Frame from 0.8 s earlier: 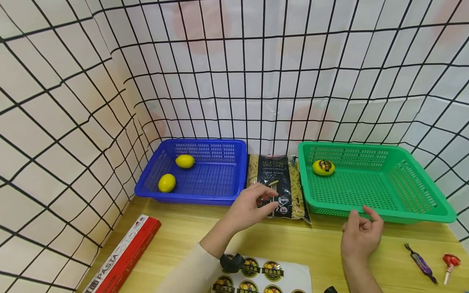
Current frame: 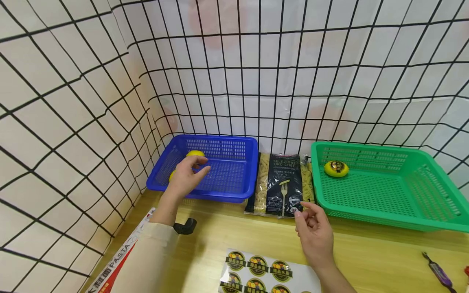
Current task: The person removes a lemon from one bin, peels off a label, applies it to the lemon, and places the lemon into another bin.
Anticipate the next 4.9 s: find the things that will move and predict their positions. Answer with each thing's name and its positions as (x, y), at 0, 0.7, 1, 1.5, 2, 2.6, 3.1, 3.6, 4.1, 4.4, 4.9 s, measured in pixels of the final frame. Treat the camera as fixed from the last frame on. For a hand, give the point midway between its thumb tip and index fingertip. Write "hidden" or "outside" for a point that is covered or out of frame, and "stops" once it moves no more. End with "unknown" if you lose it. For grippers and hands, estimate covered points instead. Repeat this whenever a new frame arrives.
yellow lemon: (173, 177) (173, 177) (173, 177) (178, 178) (180, 177) (182, 176) (183, 178) (185, 177) (189, 174) (194, 170) (209, 166)
left hand: (212, 165) (198, 165) (193, 169) (191, 174) (192, 174) (192, 176) (192, 177) (195, 176) (197, 173) (202, 169) (216, 166)
right hand: (301, 207) (251, 182) (246, 179) (246, 180) (245, 180) (245, 181) (246, 181) (246, 181) (245, 180) (246, 180) (246, 192)

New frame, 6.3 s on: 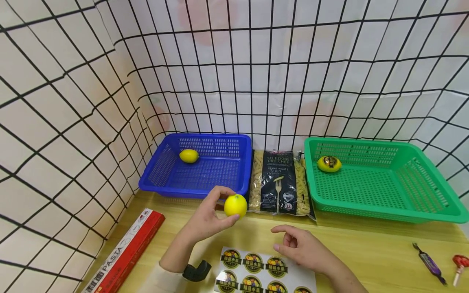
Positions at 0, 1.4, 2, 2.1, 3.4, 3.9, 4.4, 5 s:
yellow lemon: (235, 207) (270, 234) stops
left hand: (241, 207) (273, 222) (272, 220) stops
right hand: (275, 239) (282, 258) (283, 258) (283, 258) (285, 256) (285, 259) (290, 260) (292, 257)

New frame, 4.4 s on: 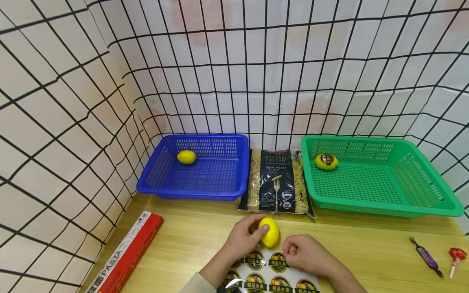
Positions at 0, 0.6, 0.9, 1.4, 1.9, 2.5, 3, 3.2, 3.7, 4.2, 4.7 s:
round black and gold sticker: (278, 262) (280, 258) (282, 249) (280, 240) (274, 232) (270, 222) (269, 224) (269, 225) (269, 225) stops
right hand: (290, 258) (292, 256) (292, 248) (291, 237) (285, 229) (279, 217) (278, 220) (277, 220) (276, 221) (276, 221) (278, 224)

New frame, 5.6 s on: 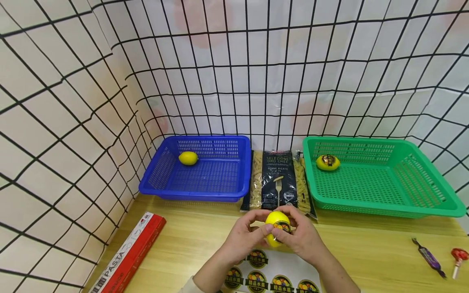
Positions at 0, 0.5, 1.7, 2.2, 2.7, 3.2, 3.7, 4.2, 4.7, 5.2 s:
yellow lemon: (277, 229) (278, 230) (270, 237) (267, 236) (266, 232) stops
round black and gold sticker: (281, 230) (281, 234) (270, 236) (268, 236) (268, 234) stops
left hand: (276, 219) (278, 221) (271, 225) (267, 223) stops
right hand: (275, 219) (281, 217) (275, 216) (268, 221) (260, 230) (262, 225) (261, 225) (264, 224) (263, 225) (271, 215)

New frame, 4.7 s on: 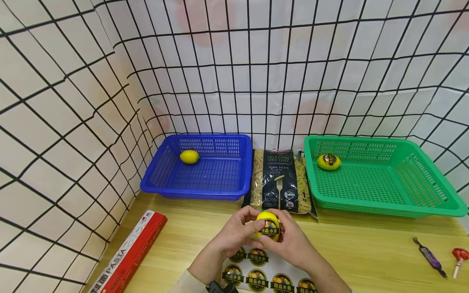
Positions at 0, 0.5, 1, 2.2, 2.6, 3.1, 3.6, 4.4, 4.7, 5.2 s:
yellow lemon: (267, 228) (268, 229) (271, 231) (265, 221) (264, 220) (261, 218) (260, 216) (261, 219) (264, 220) (281, 211)
round black and gold sticker: (269, 230) (269, 231) (272, 234) (266, 220) (265, 218) (263, 215) (262, 213) (265, 219) (270, 221) (283, 211)
left hand: (268, 219) (269, 220) (272, 222) (266, 214) (264, 213) (262, 210) (261, 209) (263, 209) (267, 212) (282, 206)
right hand: (264, 224) (272, 214) (272, 216) (286, 208) (314, 204) (362, 194) (373, 194) stops

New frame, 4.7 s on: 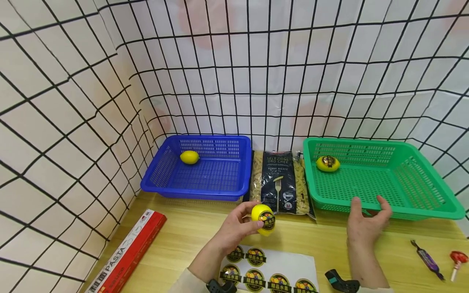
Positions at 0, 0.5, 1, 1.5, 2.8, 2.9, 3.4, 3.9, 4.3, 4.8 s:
yellow lemon: (262, 220) (279, 212) (311, 192) (323, 182) (329, 193) (334, 195) stops
round black and gold sticker: (267, 221) (281, 211) (311, 191) (325, 181) hidden hidden (335, 196) stops
left hand: (265, 213) (280, 206) (310, 191) (325, 179) (337, 192) (337, 192) (333, 190) (292, 188) (239, 173) (207, 142)
right hand: (369, 195) (370, 196) (369, 196) (369, 195) (370, 196) (370, 196) (370, 196) (344, 199) (287, 205) (254, 187)

